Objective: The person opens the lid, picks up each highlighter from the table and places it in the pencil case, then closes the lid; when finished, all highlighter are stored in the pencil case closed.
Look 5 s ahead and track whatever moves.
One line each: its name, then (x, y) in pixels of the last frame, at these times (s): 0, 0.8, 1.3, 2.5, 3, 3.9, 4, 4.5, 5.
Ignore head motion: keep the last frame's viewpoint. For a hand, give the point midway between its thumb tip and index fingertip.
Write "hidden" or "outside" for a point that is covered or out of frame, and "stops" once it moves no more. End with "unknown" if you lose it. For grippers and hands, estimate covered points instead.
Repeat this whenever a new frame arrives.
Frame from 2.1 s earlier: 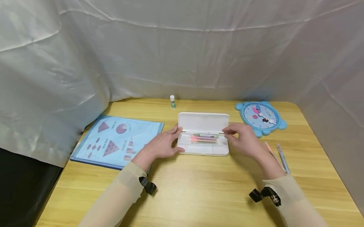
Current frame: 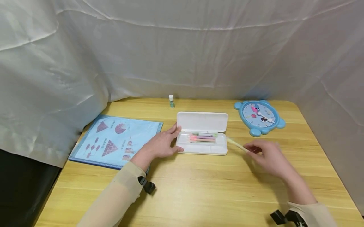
yellow highlighter: (239, 146) (200, 145) (196, 149) stops
orange highlighter: (271, 153) (271, 153) (271, 153) hidden (271, 153) (265, 152) (263, 149) (248, 140) (227, 138)
right hand: (246, 151) (208, 146) (203, 148) (253, 147) (272, 157) (272, 157) (270, 154) (255, 147) (233, 142)

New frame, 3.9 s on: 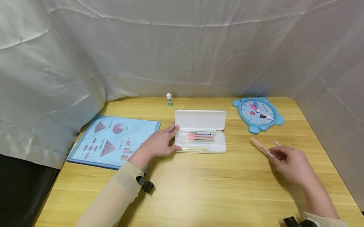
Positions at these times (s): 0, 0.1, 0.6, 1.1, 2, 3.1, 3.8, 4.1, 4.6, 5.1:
orange highlighter: (264, 149) (262, 147) (246, 138) (225, 136) (196, 144) (195, 146) stops
blue highlighter: (278, 144) (278, 144) (278, 144) (278, 144) (278, 144) (278, 144) (279, 150) (279, 151) (279, 153) (281, 156)
right hand: (270, 155) (269, 152) (253, 145) (231, 141) (200, 144) (205, 142) (248, 139) (270, 145) (283, 159) (286, 164)

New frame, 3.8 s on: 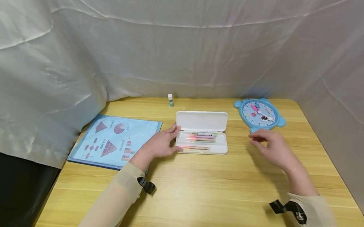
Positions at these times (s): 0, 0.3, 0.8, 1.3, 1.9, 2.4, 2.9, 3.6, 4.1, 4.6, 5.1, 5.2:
blue highlighter: (283, 155) (283, 155) (283, 156) (284, 159) (278, 156) (265, 147) (246, 141) (220, 140) (204, 144) (195, 144) stops
right hand: (249, 140) (272, 146) (285, 161) (288, 166) (285, 164) (270, 154) (253, 147) (226, 144) (211, 146) (202, 145) stops

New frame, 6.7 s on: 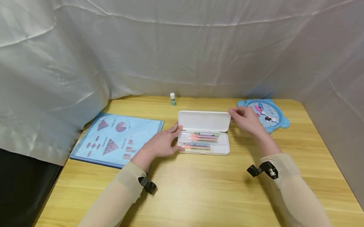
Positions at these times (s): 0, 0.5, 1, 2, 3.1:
white pencil case with hinged lid: (204, 131) (204, 132) (204, 132) (204, 135) (204, 141)
right hand: (229, 111) (227, 115) (228, 118) (230, 125) (226, 140)

